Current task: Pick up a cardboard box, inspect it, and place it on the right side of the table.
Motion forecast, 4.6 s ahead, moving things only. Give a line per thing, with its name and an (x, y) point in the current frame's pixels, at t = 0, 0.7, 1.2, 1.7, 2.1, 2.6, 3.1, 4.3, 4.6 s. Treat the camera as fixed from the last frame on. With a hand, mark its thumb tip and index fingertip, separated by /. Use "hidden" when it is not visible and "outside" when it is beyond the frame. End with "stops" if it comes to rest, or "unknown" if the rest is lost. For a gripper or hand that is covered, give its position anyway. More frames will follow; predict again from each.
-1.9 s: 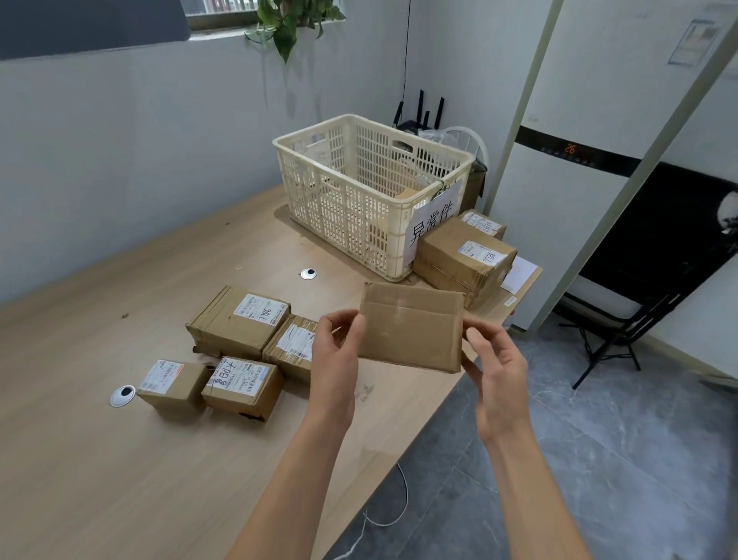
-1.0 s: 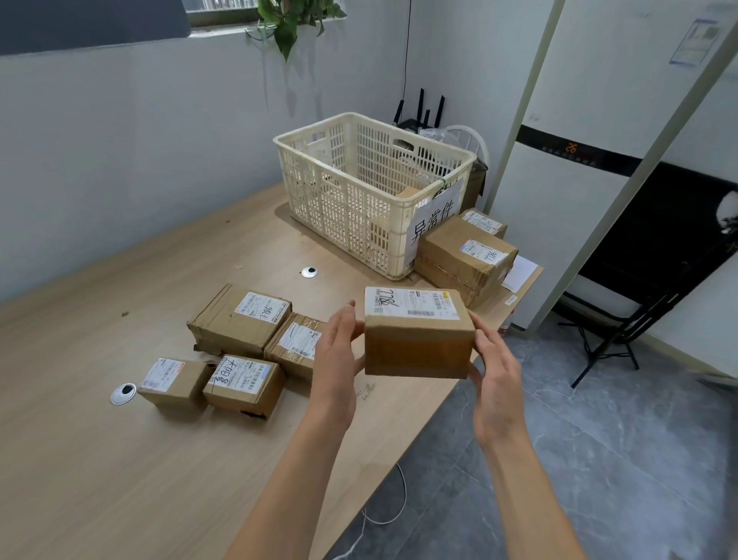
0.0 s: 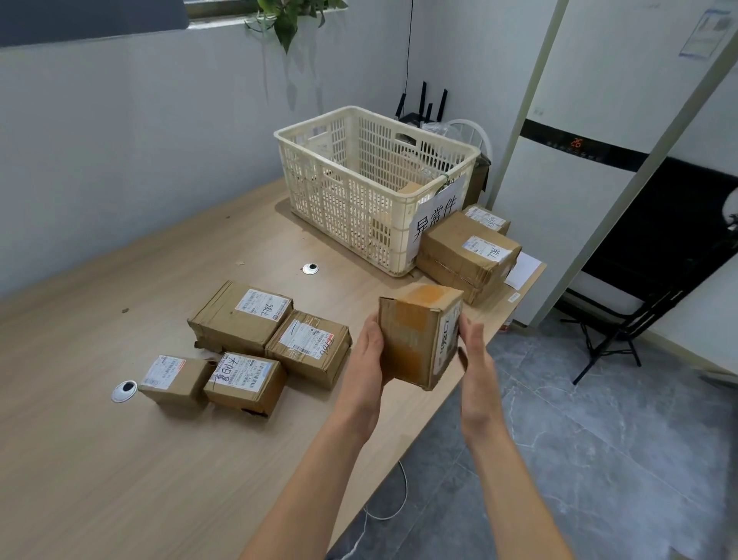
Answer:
small cardboard box with orange tape and 7786 label: (420, 335) (420, 347) (430, 345) (417, 348) (404, 336) (459, 323) (484, 292) (428, 284) (430, 281)
left hand: (378, 319)/(399, 307) (395, 324)/(388, 313) (407, 328)/(396, 311) (422, 341)/(371, 297) (391, 323)/(363, 309) (438, 312)/(428, 307) (473, 281)/(464, 273) (420, 268)/(405, 264) (418, 266)/(405, 263)
right hand: (467, 320)/(447, 304) (475, 320)/(466, 315) (466, 320)/(468, 315) (497, 329)/(436, 329) (449, 327)/(459, 322) (512, 325)/(505, 316) (534, 291)/(526, 284) (440, 281)/(440, 285) (453, 280)/(458, 285)

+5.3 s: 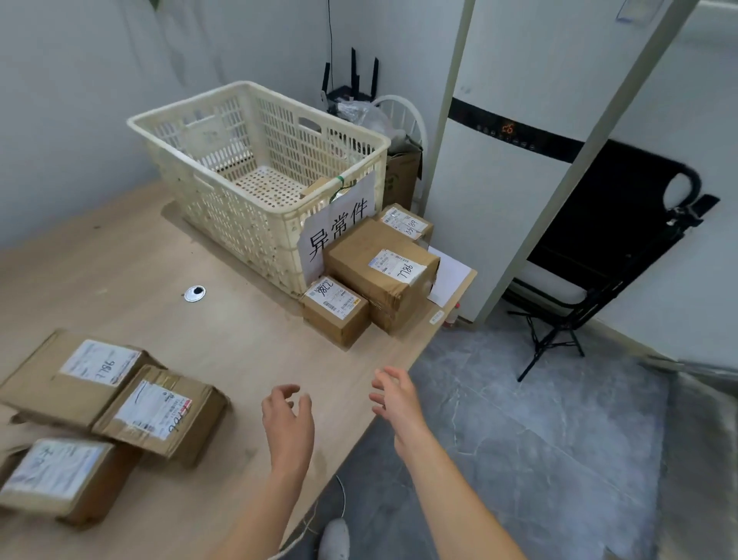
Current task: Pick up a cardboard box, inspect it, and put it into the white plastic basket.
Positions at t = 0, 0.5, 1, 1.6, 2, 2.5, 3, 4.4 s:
orange-taped cardboard box with handwritten Chinese label: (67, 479) (67, 479) (90, 467) (95, 479) (114, 480) (184, 429) (198, 410) (391, 355)
left hand: (300, 394)/(298, 386) (197, 462)/(199, 450) outside outside outside (0, 460)/(33, 474) (32, 477)/(71, 453) (342, 345)/(349, 336)
right hand: (377, 374)/(379, 369) (246, 444)/(248, 441) (47, 524)/(63, 523) (29, 502)/(54, 494) (75, 494)/(87, 484) (160, 467)/(177, 429) outside/(157, 460) (460, 361)/(437, 357)

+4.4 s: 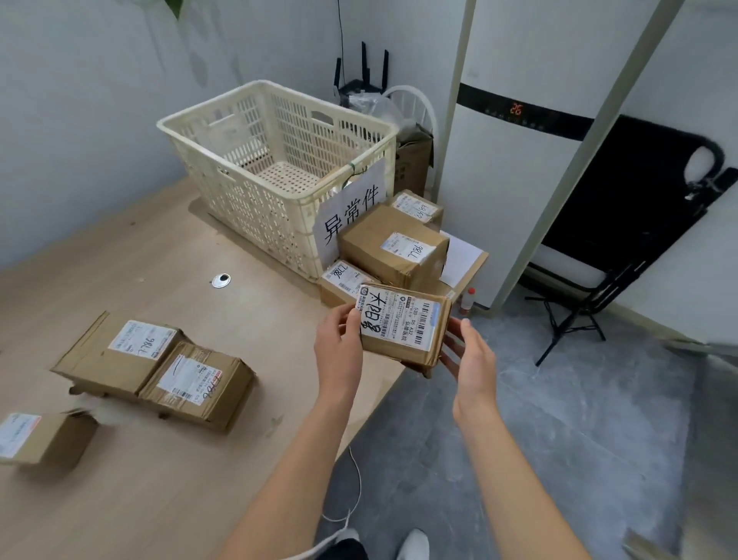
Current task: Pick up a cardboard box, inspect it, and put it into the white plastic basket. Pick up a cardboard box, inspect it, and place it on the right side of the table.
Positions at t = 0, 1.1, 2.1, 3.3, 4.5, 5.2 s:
orange-taped cardboard box with handwritten Chinese label: (401, 327) (336, 123) (322, 200) hidden hidden (240, 216)
crumpled cardboard box with clear tape: (197, 386) (197, 386) (197, 386) (197, 386) (199, 383) (236, 394)
left hand: (353, 309)/(360, 304) (302, 121)/(309, 122) (315, 179)/(294, 197) (451, 306)/(448, 307) (160, 408)/(144, 412) (160, 398)/(198, 391)
right hand: (462, 323)/(441, 321) (373, 90)/(361, 100) (315, 173)/(325, 176) (459, 281)/(455, 272) (193, 379)/(209, 347) (237, 396)/(245, 373)

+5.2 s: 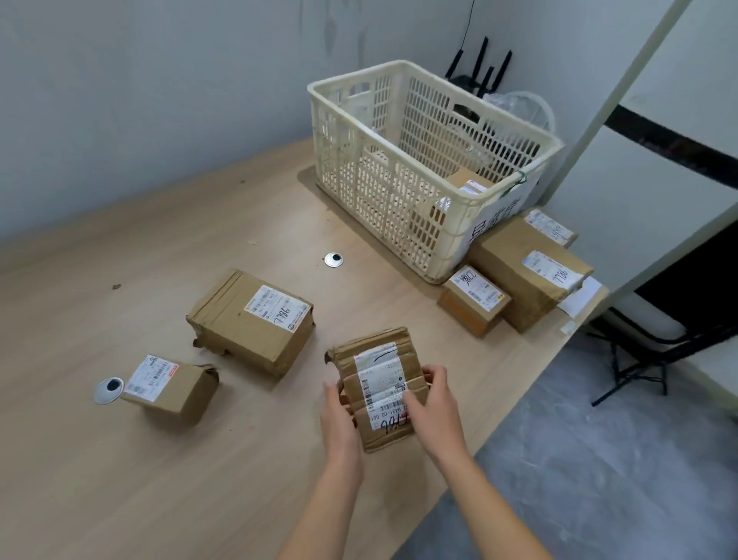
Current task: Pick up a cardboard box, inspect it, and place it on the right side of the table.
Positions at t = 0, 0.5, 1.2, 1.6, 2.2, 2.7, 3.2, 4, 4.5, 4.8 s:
crumpled cardboard box with clear tape: (379, 387) (478, 354) (490, 350) (532, 388) (543, 378) (570, 329) (601, 256) (515, 95) (488, 153) (490, 166)
left hand: (332, 380)/(364, 380) (467, 393)/(484, 402) (524, 432)/(468, 358) (531, 393)/(538, 379) (618, 406)/(522, 348) (606, 315)/(545, 293) (632, 240)/(576, 228) (514, 86)/(493, 83) (490, 142)/(466, 157) (494, 158)/(469, 175)
right hand: (408, 395)/(417, 372) (516, 384)/(486, 374) (542, 398)/(522, 386) (618, 414)/(578, 385) (607, 410)/(607, 386) (621, 334)/(612, 330) (642, 251)/(639, 246) (543, 83)/(546, 81) (505, 136)/(502, 132) (512, 156)/(511, 144)

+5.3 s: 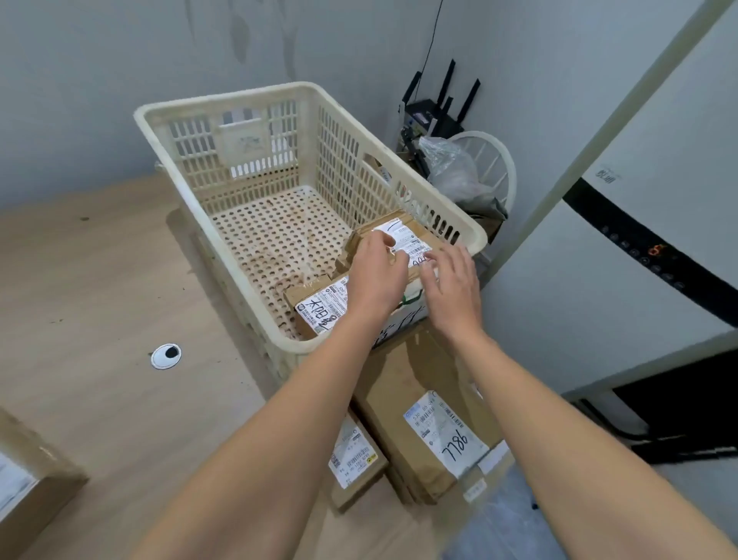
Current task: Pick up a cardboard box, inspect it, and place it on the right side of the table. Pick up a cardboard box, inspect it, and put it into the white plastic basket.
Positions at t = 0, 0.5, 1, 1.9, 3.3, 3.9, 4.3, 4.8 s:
left hand: (398, 250)/(392, 243) (425, 416)/(432, 414) outside outside outside outside outside outside
right hand: (427, 263)/(426, 254) (481, 447)/(492, 412) outside outside outside outside unknown

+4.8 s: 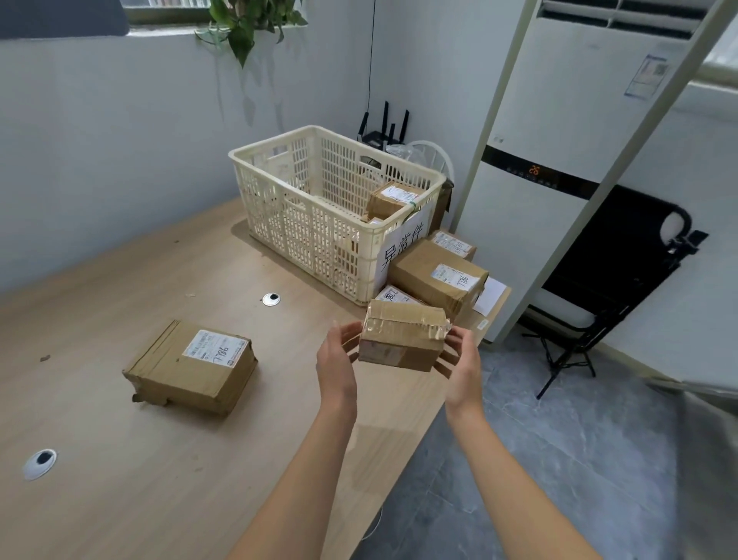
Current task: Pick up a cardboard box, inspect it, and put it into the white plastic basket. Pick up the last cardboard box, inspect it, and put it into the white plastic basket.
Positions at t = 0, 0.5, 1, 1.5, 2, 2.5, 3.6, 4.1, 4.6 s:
smallest cardboard box with red-marked label: (402, 336) (476, 284) (459, 182) (378, 191) (387, 209) stops
larger cardboard box with torn corner: (190, 366) (190, 366) (190, 366) (190, 366) (190, 366) (190, 366) (190, 366) (203, 360) (226, 353)
left hand: (334, 325)/(367, 326) (426, 272)/(447, 277) (420, 181)/(431, 180) (360, 184)/(345, 195) (380, 207)/(361, 214) (419, 246)/(419, 236) (193, 394)/(192, 384) (151, 359)/(119, 350) (162, 355)/(159, 354)
right hand: (465, 332)/(439, 327) (506, 285)/(492, 279) (482, 186)/(471, 185) (384, 179)/(383, 180) (393, 201)/(397, 198) (433, 250)/(431, 240) (261, 394)/(265, 387) (222, 362)/(241, 355) (256, 337)/(260, 335)

